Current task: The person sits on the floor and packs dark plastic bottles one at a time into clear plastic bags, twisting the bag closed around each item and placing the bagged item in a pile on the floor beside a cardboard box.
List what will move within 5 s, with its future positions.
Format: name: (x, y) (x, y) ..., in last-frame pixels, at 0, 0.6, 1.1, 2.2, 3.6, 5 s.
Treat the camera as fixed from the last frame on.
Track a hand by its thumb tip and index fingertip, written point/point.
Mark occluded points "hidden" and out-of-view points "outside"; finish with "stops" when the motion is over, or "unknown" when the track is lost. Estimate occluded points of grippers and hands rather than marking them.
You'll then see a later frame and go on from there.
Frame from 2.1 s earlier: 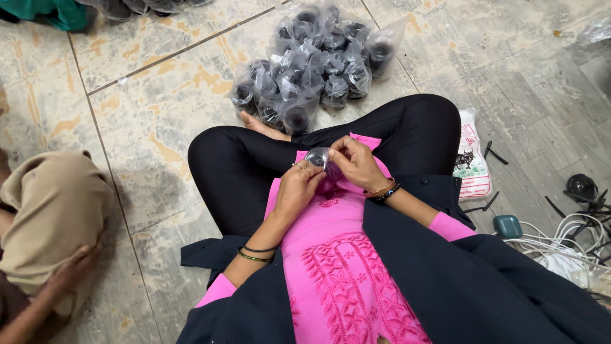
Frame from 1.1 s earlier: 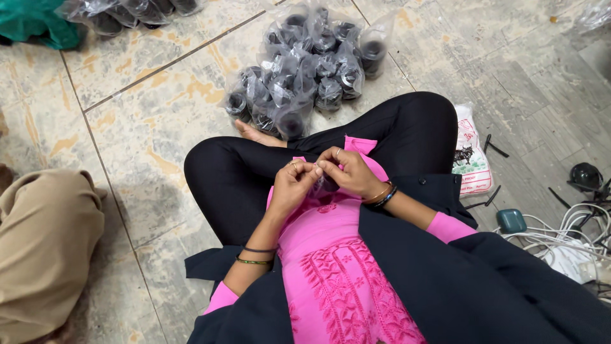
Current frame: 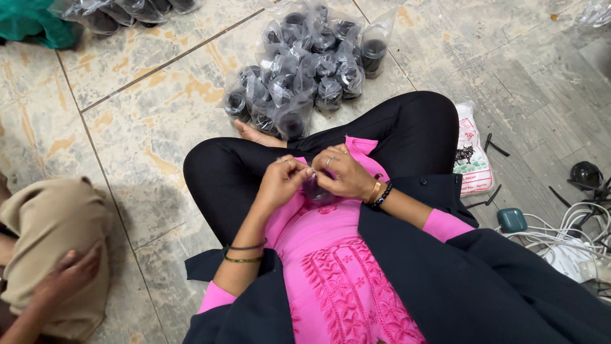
dark bottle in clear bag: (318, 185) (311, 165) (305, 162) (193, 214) stops
dark bottle in clear bag: (290, 123) (290, 123) (290, 123) (312, 135) (333, 178) (305, 178)
left hand: (310, 172)/(309, 171) (301, 164)/(305, 163) (287, 163)/(284, 164) (295, 140)/(288, 129) (313, 199)/(306, 184) (291, 154)/(280, 166)
right hand: (319, 175)/(318, 171) (313, 165)/(314, 160) (310, 158)/(316, 156) (305, 157)/(304, 133) (327, 169)/(326, 168) (335, 156)/(338, 151)

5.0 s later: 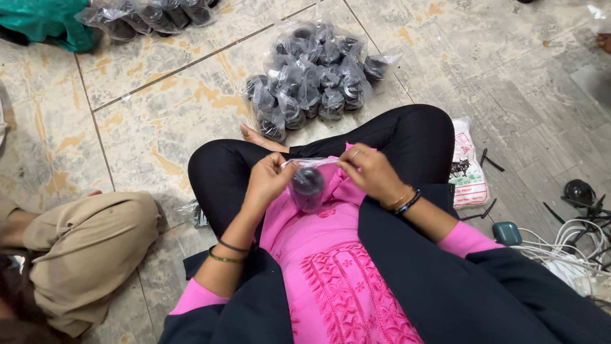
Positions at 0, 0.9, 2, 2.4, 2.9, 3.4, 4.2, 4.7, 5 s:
dark bottle in clear bag: (307, 185) (310, 188) (316, 179) (320, 187) (323, 171) (308, 165) (318, 175) (319, 182) (320, 186)
left hand: (295, 163)/(283, 173) (304, 158)/(302, 168) (312, 170)/(306, 177) (313, 173)/(307, 175) (309, 169)/(300, 173) (301, 168)/(294, 177) (324, 176)/(315, 179) (312, 174)/(311, 162) (313, 174)/(312, 166)
right hand: (338, 166)/(341, 161) (324, 197)/(323, 193) (321, 174)/(320, 169) (323, 174)/(321, 174) (320, 170)/(318, 159) (327, 159)/(331, 159) (324, 168)/(325, 167) (333, 162)/(326, 146) (321, 169)/(318, 165)

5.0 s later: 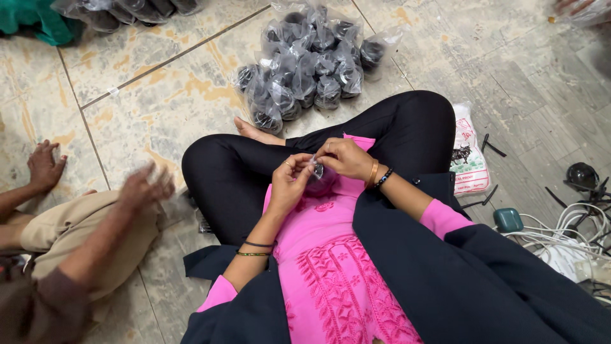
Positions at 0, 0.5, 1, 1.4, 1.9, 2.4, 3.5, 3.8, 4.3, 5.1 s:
dark bottle in clear bag: (319, 177) (312, 161) (324, 178) (319, 168) (315, 172) (313, 158) hidden hidden hidden (169, 238)
dark bottle in clear bag: (246, 76) (246, 76) (246, 76) (246, 76) (246, 76) (246, 76) (246, 76) (226, 106) (208, 104) (297, 147)
left hand: (311, 166)/(310, 157) (303, 166)/(299, 167) (319, 164)/(321, 160) (314, 165)/(312, 161) (311, 167)/(310, 164) (308, 161)/(311, 162) (188, 176)/(158, 159) (237, 127)/(215, 88) (227, 120)/(198, 98) (305, 177)/(287, 134)
right hand: (320, 160)/(316, 156) (327, 155)/(334, 153) (324, 156)/(326, 155) (322, 164)/(320, 159) (320, 168)/(320, 164) (316, 162)/(317, 158) (316, 162)/(317, 158) (324, 161)/(325, 159) (318, 164)/(319, 162) (302, 144)/(294, 127)

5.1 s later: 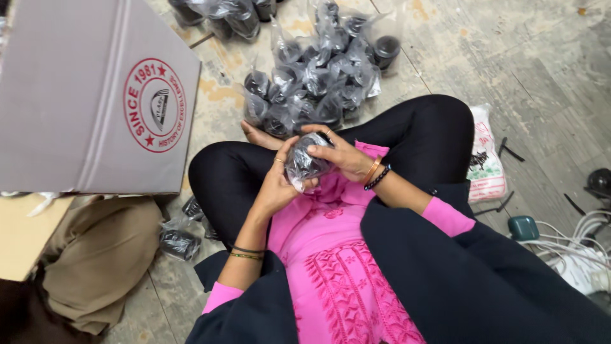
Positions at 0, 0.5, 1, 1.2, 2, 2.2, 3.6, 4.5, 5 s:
dark bottle in clear bag: (307, 159) (312, 164) (311, 170) (310, 177) (308, 175) (310, 181) (290, 196) (288, 201) (291, 191)
left hand: (315, 183)/(296, 138) (317, 173)/(293, 147) (310, 177)/(290, 142) (301, 174)/(296, 146) (301, 168)/(291, 165) (297, 167)/(296, 169) (272, 163)/(270, 166) (288, 174)/(282, 168) (270, 155)/(267, 152)
right hand: (311, 149)/(303, 130) (324, 155)/(327, 134) (324, 174)/(321, 144) (320, 185)/(318, 153) (305, 190)/(298, 148) (307, 196)/(297, 152) (293, 199)/(286, 163) (314, 193)/(319, 187) (331, 178)/(339, 173)

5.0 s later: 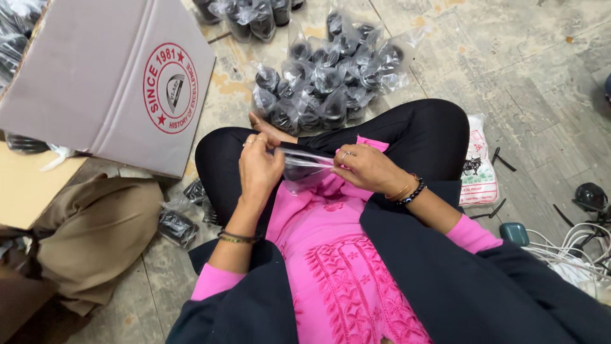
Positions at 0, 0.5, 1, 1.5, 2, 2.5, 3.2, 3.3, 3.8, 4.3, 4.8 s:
dark bottle in clear bag: (300, 164) (310, 174) (320, 163) (340, 179) (334, 177) (329, 156) (322, 152) (329, 167) (322, 154) (334, 173) (327, 168)
left hand: (277, 147)/(274, 142) (292, 170)/(301, 159) (303, 142)/(293, 151) (328, 151)/(319, 158) (330, 153)/(316, 160) (322, 154)/(313, 158) (326, 162)/(318, 163) (315, 154)/(307, 156) (310, 155)/(299, 162) (332, 156)/(323, 159) (324, 161)/(319, 163)
right hand: (334, 172)/(341, 167) (339, 164)/(345, 158) (353, 141)/(357, 138) (343, 141)/(345, 138) (331, 167)/(324, 152) (333, 163)/(335, 159) (332, 161)/(331, 157) (332, 155)/(332, 142) (342, 143)/(346, 143) (336, 151)/(337, 149) (330, 161)/(323, 157)

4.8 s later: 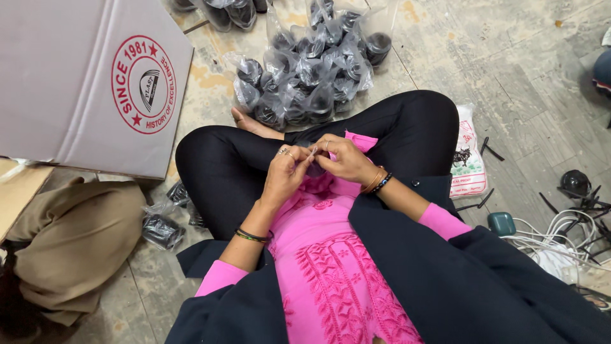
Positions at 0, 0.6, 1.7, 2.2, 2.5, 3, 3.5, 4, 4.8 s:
dark bottle in clear bag: (315, 164) (316, 153) (304, 150) (132, 216) (152, 219) (182, 222) stops
dark bottle in clear bag: (319, 104) (319, 104) (319, 104) (319, 104) (313, 94) (323, 110) (315, 143) (316, 152) (294, 134)
left hand: (312, 159)/(306, 161) (308, 154)/(299, 157) (297, 152)/(293, 157) (122, 215)/(119, 227) (192, 172)/(182, 169) (308, 122)/(305, 115) (295, 125)/(300, 127) (302, 143)/(300, 146) (303, 150)/(294, 147)
right hand: (317, 159)/(311, 154) (318, 163)/(320, 158) (308, 147)/(313, 145) (317, 128)/(330, 115) (300, 117)/(326, 85) (320, 136)/(341, 100) (310, 149)/(306, 128) (310, 169)/(306, 144) (324, 162)/(325, 158)

